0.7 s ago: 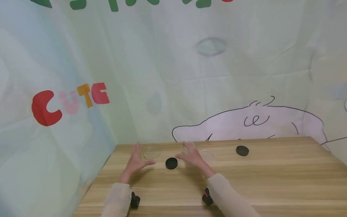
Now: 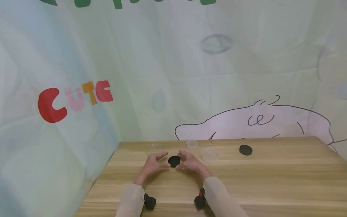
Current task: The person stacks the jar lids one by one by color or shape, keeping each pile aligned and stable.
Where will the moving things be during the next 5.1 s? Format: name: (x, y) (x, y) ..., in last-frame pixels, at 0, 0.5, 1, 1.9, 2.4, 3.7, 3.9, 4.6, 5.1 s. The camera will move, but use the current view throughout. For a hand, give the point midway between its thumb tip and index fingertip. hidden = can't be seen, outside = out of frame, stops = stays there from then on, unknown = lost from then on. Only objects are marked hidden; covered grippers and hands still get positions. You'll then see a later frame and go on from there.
black jar lid: (174, 161) (173, 162) (172, 162) (178, 160) (191, 164) (214, 182) stops
left hand: (163, 157) (165, 159) (166, 161) (172, 160) (185, 164) (208, 181) (208, 181) (208, 179) (215, 161)
right hand: (171, 158) (170, 159) (169, 162) (174, 159) (187, 162) (211, 179) (212, 179) (213, 177) (219, 160)

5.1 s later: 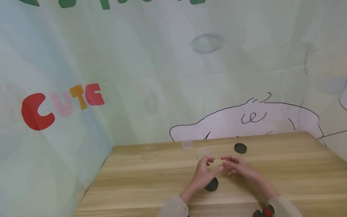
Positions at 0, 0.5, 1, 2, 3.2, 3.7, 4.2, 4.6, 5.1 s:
black jar lid: (240, 148) (240, 148) (240, 148) (241, 149) (244, 138) (238, 132) (221, 147) (212, 162) (211, 175)
left hand: (211, 161) (237, 152) (237, 154) (231, 150) (235, 137) (228, 132) (212, 145) (206, 161) (204, 174)
right hand: (214, 160) (239, 141) (244, 145) (235, 148) (239, 137) (232, 131) (215, 144) (205, 157) (205, 173)

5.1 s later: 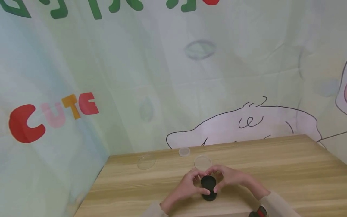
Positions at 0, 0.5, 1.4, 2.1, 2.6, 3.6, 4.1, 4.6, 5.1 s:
left hand: (201, 182) (201, 186) (202, 188) (202, 187) (202, 185) (169, 150) (145, 143) (133, 147) (130, 156)
right hand: (202, 180) (203, 186) (205, 188) (204, 186) (205, 186) (180, 145) (155, 146) (152, 160) (150, 161)

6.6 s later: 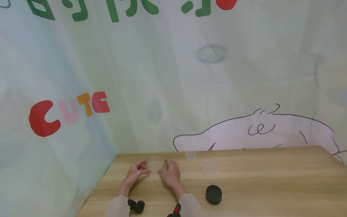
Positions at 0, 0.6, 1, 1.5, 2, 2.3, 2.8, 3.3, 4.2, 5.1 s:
large clear lid: (156, 163) (160, 162) (160, 161) (156, 151) (161, 140) (179, 139) (209, 144) (236, 160) (240, 185) (239, 190)
left hand: (143, 164) (146, 161) (146, 158) (143, 150) (146, 140) (164, 137) (196, 142) (221, 155) (229, 182) (228, 186)
right hand: (156, 162) (159, 161) (159, 160) (157, 150) (162, 138) (182, 137) (212, 143) (234, 156) (238, 180) (240, 184)

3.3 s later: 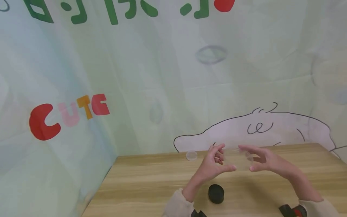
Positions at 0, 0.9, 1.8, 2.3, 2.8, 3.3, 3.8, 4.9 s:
large clear lid: (237, 159) (242, 183) (241, 189) stops
left hand: (223, 154) (231, 181) (229, 185) (230, 186) (228, 180) (204, 159) (198, 166) (200, 168)
right hand: (236, 155) (240, 179) (241, 183) (240, 182) (239, 174) (216, 155) (213, 163) (211, 166)

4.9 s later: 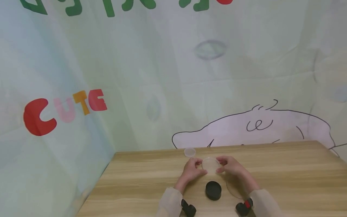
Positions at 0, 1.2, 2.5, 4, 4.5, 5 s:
medium translucent lid: (210, 166) (218, 157) (240, 184) stops
left hand: (198, 165) (204, 158) (223, 181) (223, 182) (207, 164) (182, 150)
right hand: (209, 164) (215, 152) (237, 179) (237, 179) (221, 149) (188, 147)

